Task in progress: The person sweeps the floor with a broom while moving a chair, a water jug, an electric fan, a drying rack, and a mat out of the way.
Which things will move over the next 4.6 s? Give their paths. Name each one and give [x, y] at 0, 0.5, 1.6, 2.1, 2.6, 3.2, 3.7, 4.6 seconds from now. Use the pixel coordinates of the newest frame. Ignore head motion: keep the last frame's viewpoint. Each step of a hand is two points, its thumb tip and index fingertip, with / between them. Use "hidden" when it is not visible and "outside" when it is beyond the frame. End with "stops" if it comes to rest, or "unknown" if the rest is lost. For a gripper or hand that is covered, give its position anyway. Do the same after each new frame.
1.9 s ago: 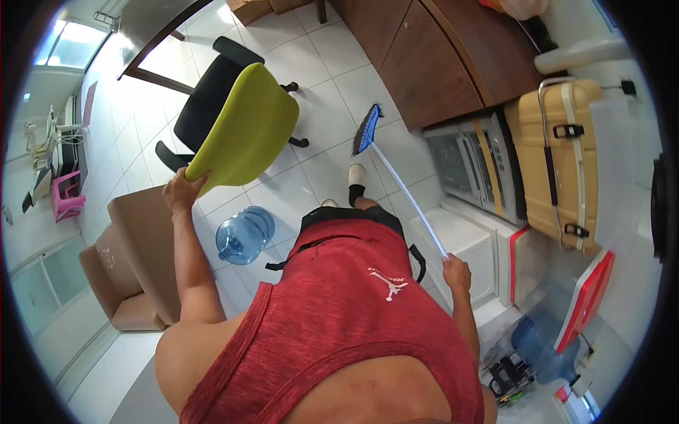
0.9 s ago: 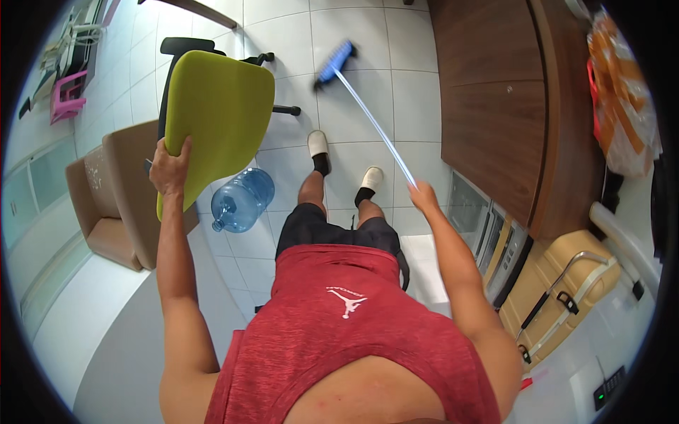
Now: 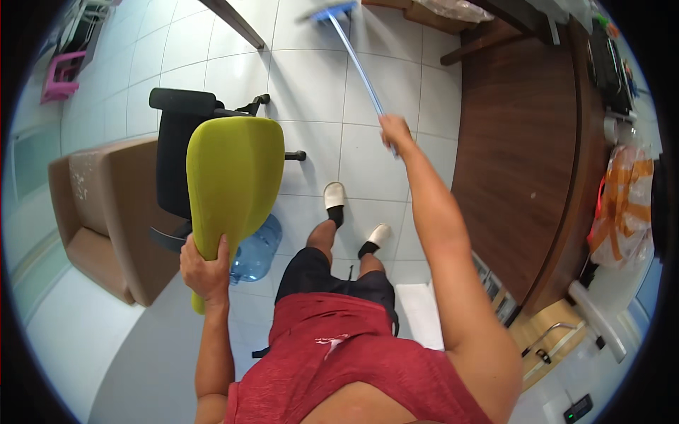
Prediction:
blue broom: [355, 59] [445, 155] [424, 103] [491, 130] [474, 100] [474, 117] [471, 136] [414, 104]
green and black office chair: [221, 178] [211, 179] [217, 179] [228, 172] [231, 173] [234, 175] [237, 180] [232, 186]
left hand: [222, 232]/[197, 230] [221, 239]/[197, 236] [224, 240]/[201, 235] [215, 239]/[191, 236] [197, 235]/[173, 235] [193, 230]/[172, 232] [203, 234]/[179, 234] [221, 237]/[195, 236]
right hand: [380, 117]/[381, 132] [492, 286]/[494, 281] [477, 211]/[476, 213] [504, 224]/[503, 229] [484, 164]/[482, 170] [477, 192]/[476, 196] [466, 221]/[466, 224] [405, 198]/[396, 204]

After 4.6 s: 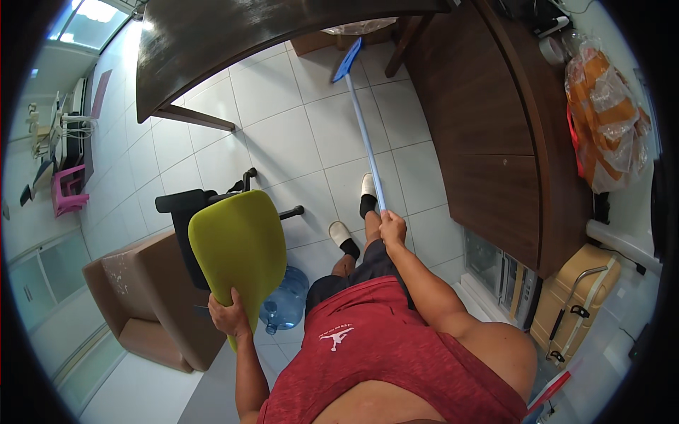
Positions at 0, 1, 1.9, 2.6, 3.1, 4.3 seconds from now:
blue broom: [361, 123] [353, 119] [360, 103] [333, 138] [345, 144] [294, 103]
right hand: [383, 210]/[379, 218] [370, 180]/[361, 186] [350, 147]/[340, 157] [356, 202]/[350, 214] [392, 202]/[396, 215] [361, 139]/[370, 147]

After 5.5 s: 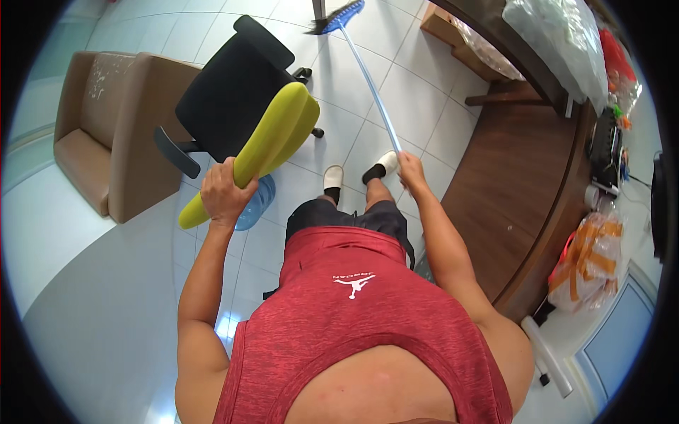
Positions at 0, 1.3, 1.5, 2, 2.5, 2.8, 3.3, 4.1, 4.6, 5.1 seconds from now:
blue broom: [367, 76] [413, 245] [415, 262] [418, 266] [400, 289] [385, 288] [367, 280] [306, 176] [299, 164] [275, 72]
green and black office chair: [250, 119] [261, 117] [281, 127] [339, 152] [398, 165] [412, 175] [430, 167] [443, 182] stops
blue plastic water jug: [255, 202] [255, 202] [255, 202] [255, 202] [255, 202] [255, 202] [255, 202] [243, 197] [233, 223] [211, 251]
left hand: [251, 171]/[235, 162] [251, 143]/[231, 131] [277, 180]/[260, 167] [367, 249]/[363, 244] [373, 275]/[375, 261] [376, 271]/[385, 260] [387, 252]/[391, 236] [236, 215]/[227, 206] [223, 246]/[213, 240] [206, 268]/[195, 263]
right hand: [400, 154]/[397, 163] [405, 327]/[404, 324] [400, 333]/[401, 329] [403, 327]/[400, 326] [377, 354]/[376, 350] [369, 356]/[369, 353] [393, 352]/[396, 347] [323, 251]/[324, 256] [329, 254]/[327, 258] [307, 120]/[309, 127]

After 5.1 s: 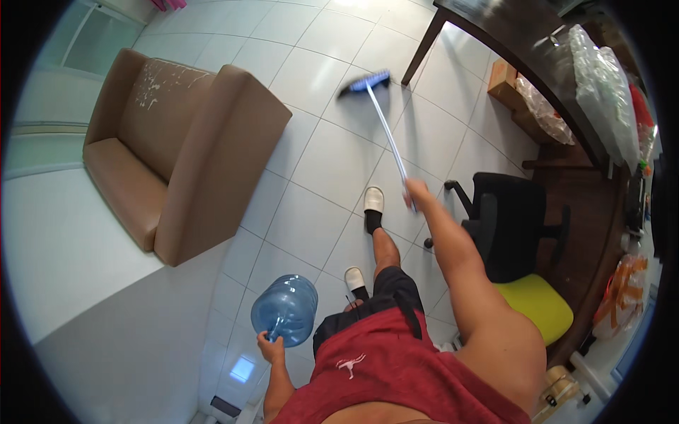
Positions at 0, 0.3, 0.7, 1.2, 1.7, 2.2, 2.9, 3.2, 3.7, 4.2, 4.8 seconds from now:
blue broom: [385, 127] [395, 107] [357, 129] [389, 67] outside [361, 6] [380, 20] [408, 58] [445, 135] [483, 142] [473, 89]
blue plastic water jug: [284, 311] [283, 288] [281, 234] [274, 216] [268, 225] [279, 216] [283, 231] [282, 209] [279, 211] [287, 217] [307, 218]
left hand: [282, 330]/[267, 324] [269, 323]/[253, 318] [262, 281]/[246, 276] [265, 252]/[248, 244] [255, 283]/[233, 279] [260, 280]/[238, 275] [267, 277]/[249, 274] [273, 247]/[258, 241] [265, 242]/[249, 232] [272, 256]/[253, 247] [293, 250]/[276, 242]
right hand: [416, 184]/[417, 191] [427, 186]/[425, 197] [390, 189]/[391, 197] [407, 115]/[405, 120] [390, 26]/[388, 32] [371, 38]/[372, 48] [396, 63]/[392, 77] [467, 134]/[466, 150] [456, 203]/[459, 210] [494, 203]/[489, 213] [509, 168]/[509, 176]

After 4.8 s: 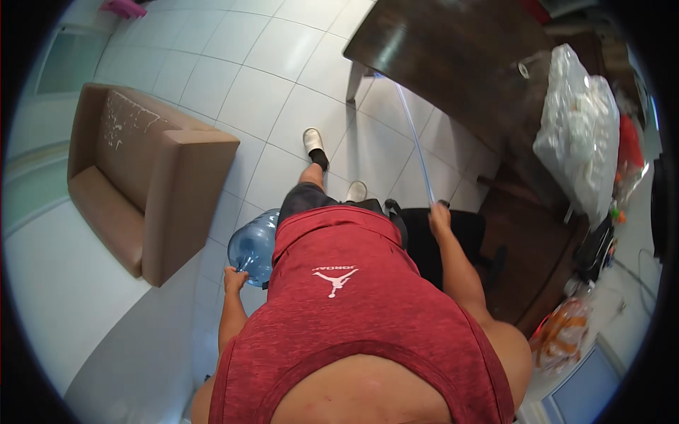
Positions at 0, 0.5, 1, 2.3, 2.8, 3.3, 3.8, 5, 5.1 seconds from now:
blue broom: [410, 119] [401, 86] [411, 110] [298, 118] [321, 100] outside [313, 27] hidden hidden
blue plastic water jug: [256, 247] [250, 238] [235, 218] [243, 255] [233, 233] [243, 241] [254, 231] [330, 330] [340, 336]
left hand: [246, 277]/[233, 270] [242, 280]/[229, 277] [233, 259]/[220, 257] [244, 289]/[234, 288] [235, 269]/[225, 270] [234, 290]/[224, 293] [270, 266]/[260, 277] [355, 319]/[366, 324] [364, 326]/[375, 330]
right hand: [438, 203]/[437, 210] [432, 157]/[433, 169] [432, 202]/[428, 207] [341, 168]/[347, 178] [338, 144]/[335, 153] outside/[329, 2] [315, 44]/[316, 46] [234, 153]/[236, 144] [223, 178]/[224, 164]

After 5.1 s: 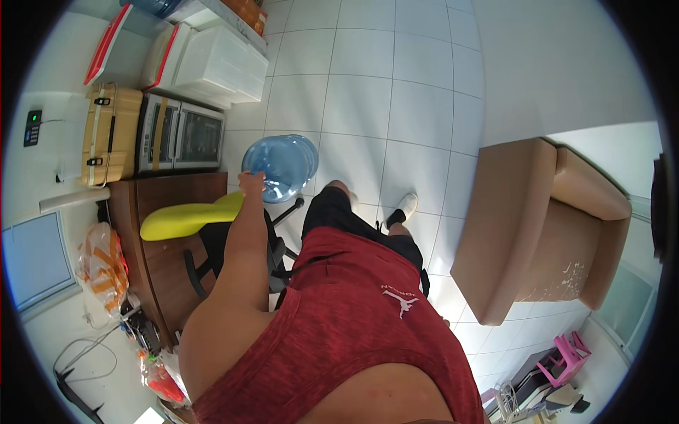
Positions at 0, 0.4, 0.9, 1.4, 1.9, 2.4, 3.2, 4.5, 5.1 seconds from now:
blue broom: hidden hidden [424, 298] [404, 320] [382, 316] [402, 318] [412, 384] [429, 372] [421, 384]
blue plastic water jug: [280, 167] [243, 137] [228, 122] [229, 112] [229, 110] hidden hidden hidden hidden
left hand: [263, 175]/[249, 172] [241, 150]/[232, 153] [221, 132]/[216, 137] [233, 123]/[228, 124] [351, 151]/[352, 148] [361, 169]/[360, 164] [452, 284]/[452, 275] [494, 326]/[495, 321] [494, 370]/[495, 364]
right hand: [438, 316]/[437, 325] [414, 319]/[413, 318] [435, 331]/[434, 334] [396, 340]/[394, 341] [356, 309]/[349, 308] [335, 333]/[329, 332] [382, 402]/[380, 401] [394, 356]/[390, 349] [424, 366]/[426, 362]

